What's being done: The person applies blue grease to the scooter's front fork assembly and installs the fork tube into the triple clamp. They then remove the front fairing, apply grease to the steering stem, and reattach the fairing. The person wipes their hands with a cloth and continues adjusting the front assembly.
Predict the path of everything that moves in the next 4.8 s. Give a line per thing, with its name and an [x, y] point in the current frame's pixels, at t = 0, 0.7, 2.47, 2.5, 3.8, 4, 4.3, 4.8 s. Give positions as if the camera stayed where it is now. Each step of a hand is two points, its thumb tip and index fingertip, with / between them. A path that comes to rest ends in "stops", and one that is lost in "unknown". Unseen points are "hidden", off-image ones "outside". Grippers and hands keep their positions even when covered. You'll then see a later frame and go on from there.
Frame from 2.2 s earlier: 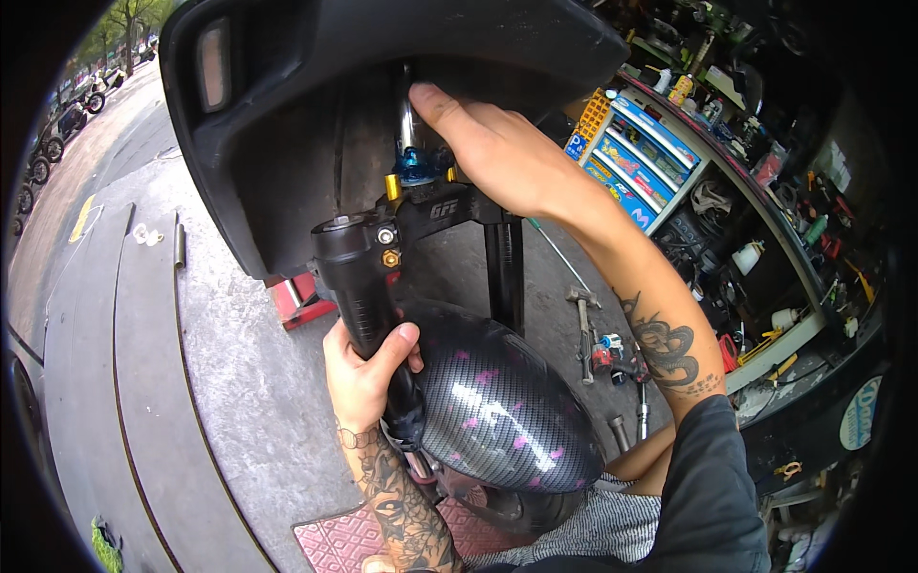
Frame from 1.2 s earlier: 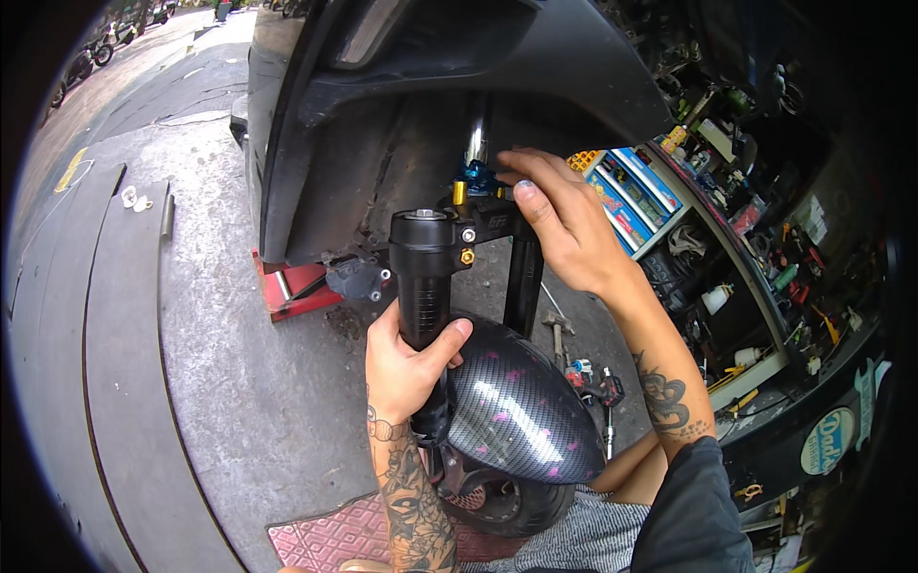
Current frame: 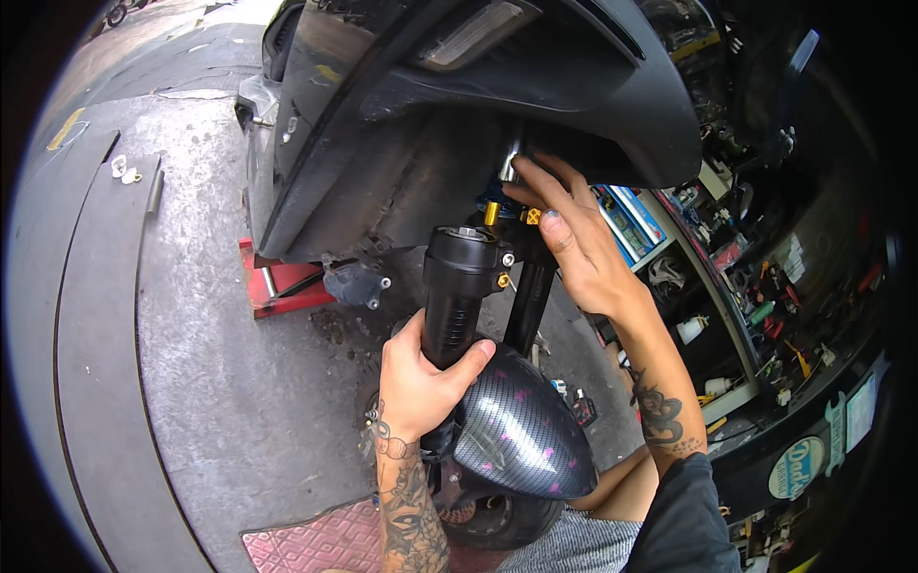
right hand: [536, 215]/[518, 164] [532, 209]/[511, 167] [594, 140]/[545, 164] [591, 147]/[548, 161] [577, 227]/[555, 181] [571, 219]/[555, 181] [585, 162]/[554, 173] [552, 187]/[553, 150]

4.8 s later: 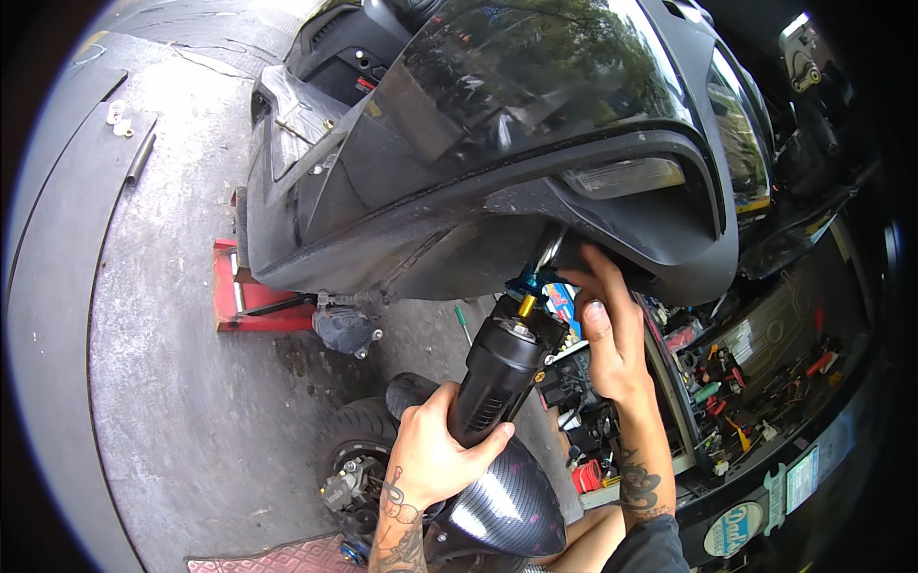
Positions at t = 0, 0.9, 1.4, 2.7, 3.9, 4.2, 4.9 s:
black front fork assembly with carbon-pattern fender: [485, 418] [492, 423] [503, 431] [702, 429] [702, 429] [702, 429] hidden
left hand: [510, 427]/[473, 411] [514, 428]/[479, 411] [493, 419]/[462, 396] outside unknown
right hand: [592, 293]/[586, 249] [522, 265]/[511, 245] [605, 389]/[606, 360] [739, 389]/[727, 374] [785, 216]/[759, 194] [781, 179]/[757, 148] [809, 197]/[772, 214]

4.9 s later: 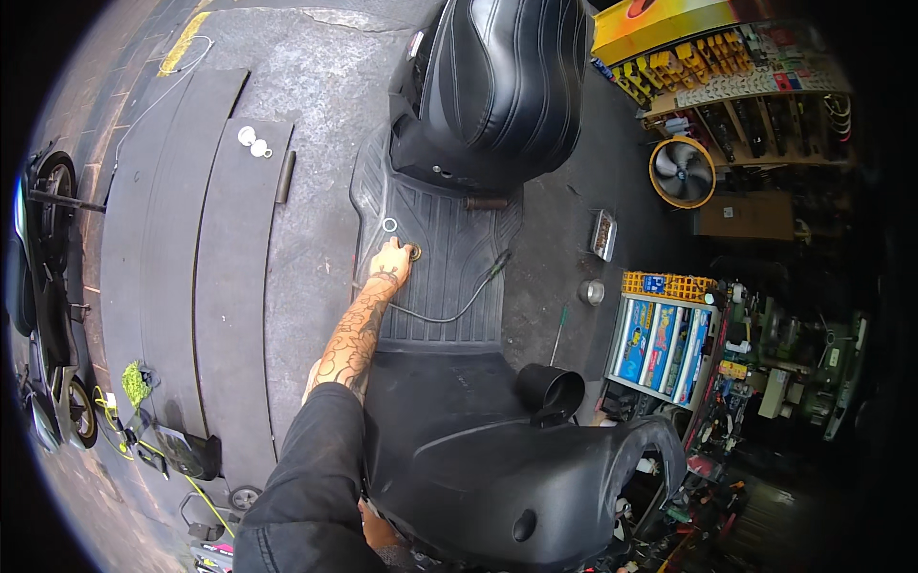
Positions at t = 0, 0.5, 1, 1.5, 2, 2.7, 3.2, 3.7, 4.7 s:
small metal ball bearing ring: hidden hidden hidden hidden [379, 256] [243, 379] [256, 391] [245, 392] [243, 403]
left hand: [406, 262]/[407, 255] [401, 268]/[401, 265] [394, 278]/[399, 270] [384, 273]/[391, 263] [375, 261]/[378, 254] [240, 366]/[242, 359] [252, 382]/[254, 376] [241, 385]/[244, 378] [237, 396]/[240, 390]
right hand: outside/[621, 565] outside/[618, 564] outside/[609, 568] outside/[604, 572] outside/[601, 558] [559, 507]/[596, 452] [542, 527]/[570, 469] [564, 508]/[592, 450] [579, 518]/[604, 465]

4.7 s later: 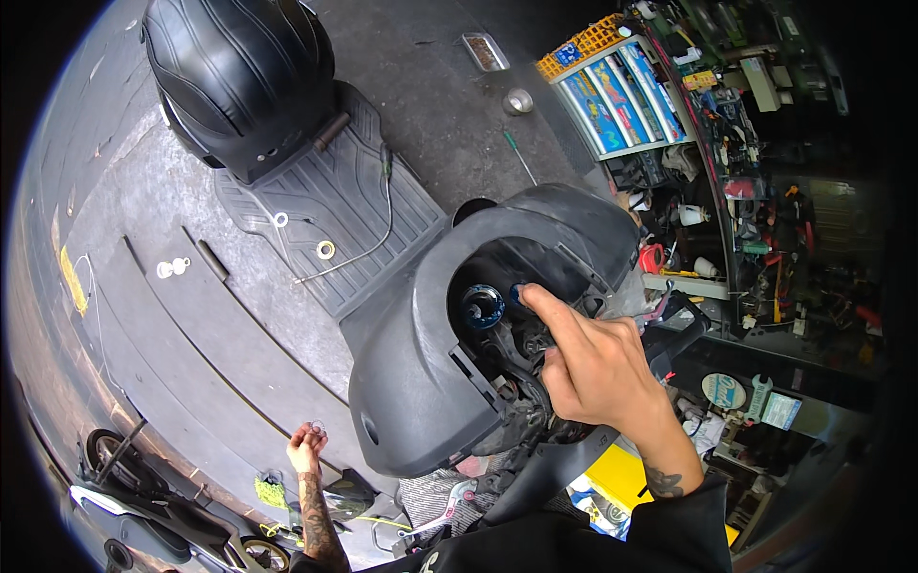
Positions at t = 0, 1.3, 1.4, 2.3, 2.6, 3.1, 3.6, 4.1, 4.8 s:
small metal ball bearing ring: [317, 433] [321, 441] [319, 441] [324, 450] [326, 452] [327, 455] [326, 459] stops
left hand: [309, 432]/[308, 425] [312, 440]/[311, 434] [311, 440]/[310, 433] [315, 446]/[313, 442] [318, 449]/[316, 444] [319, 452]/[316, 448] [317, 454]/[314, 449] stops
right hand: [557, 355]/[530, 286] [559, 342]/[519, 278] [560, 337]/[522, 274] [535, 365]/[486, 310] [528, 369]/[499, 310] [519, 379]/[483, 318] [515, 384]/[478, 326] [517, 376]/[479, 326] [527, 383]/[494, 331]

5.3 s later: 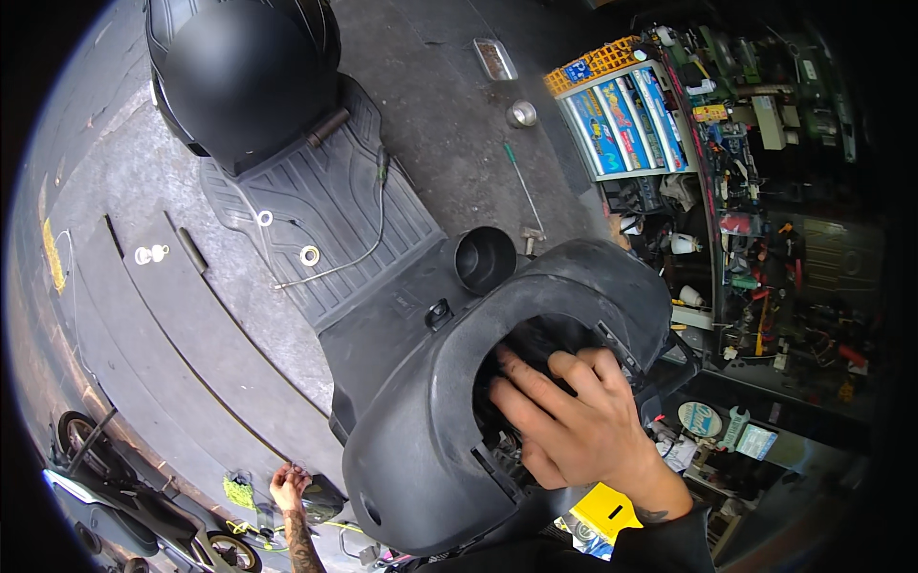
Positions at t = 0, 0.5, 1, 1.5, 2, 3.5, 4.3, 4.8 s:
small metal ball bearing ring: [298, 477] [299, 478] [276, 471] [334, 559] hidden [487, 363] [487, 363] hidden
left hand: [291, 471]/[288, 464] [292, 472]/[289, 466] [266, 468]/[263, 461] [313, 565]/[295, 543] [408, 315]/[418, 290] [480, 468]/[516, 430] [361, 553]/[360, 549] [365, 534]/[358, 529]
right hand: [534, 436]/[508, 391] [534, 440]/[507, 401] [533, 437]/[500, 393] [676, 384]/[649, 334] [693, 399]/[686, 357] [639, 426]/[626, 375] [515, 378]/[515, 284] [486, 388]/[497, 307]

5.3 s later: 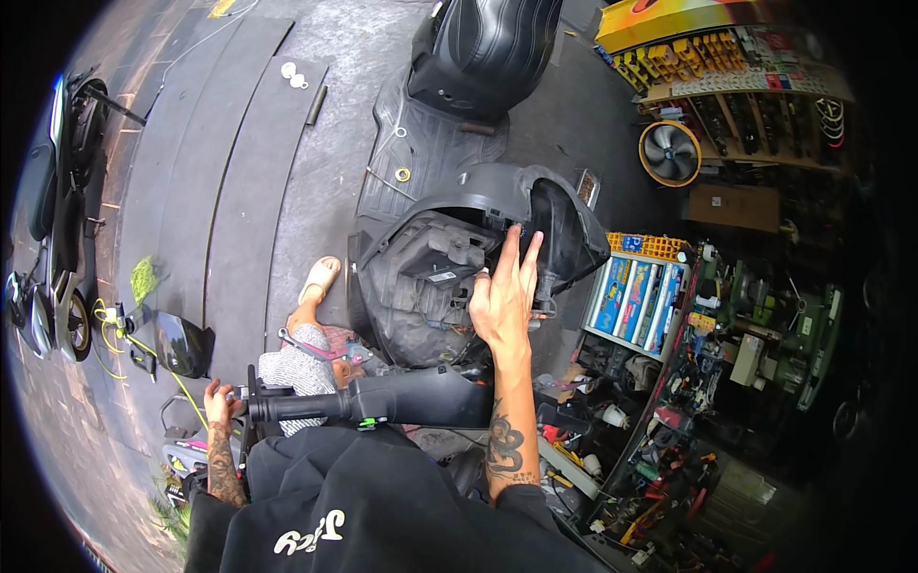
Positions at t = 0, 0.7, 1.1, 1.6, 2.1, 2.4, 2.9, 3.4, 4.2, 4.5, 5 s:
left hand: [227, 387]/[217, 379] [229, 385]/[221, 377] [234, 385]/[226, 376] [240, 383]/[231, 375] [238, 381]/[228, 373] [238, 381]/[230, 373] [243, 383]/[234, 375] [247, 384]/[238, 375] [243, 376]/[237, 369] stops
right hand: [486, 278]/[520, 228] [514, 278]/[544, 237] [512, 275]/[541, 236] [548, 259]/[559, 231] [543, 277]/[547, 248] [547, 270]/[560, 239] [520, 287]/[537, 233] [533, 276]/[558, 224] [533, 264]/[547, 223] [523, 267]/[541, 218] [524, 278]/[539, 230]

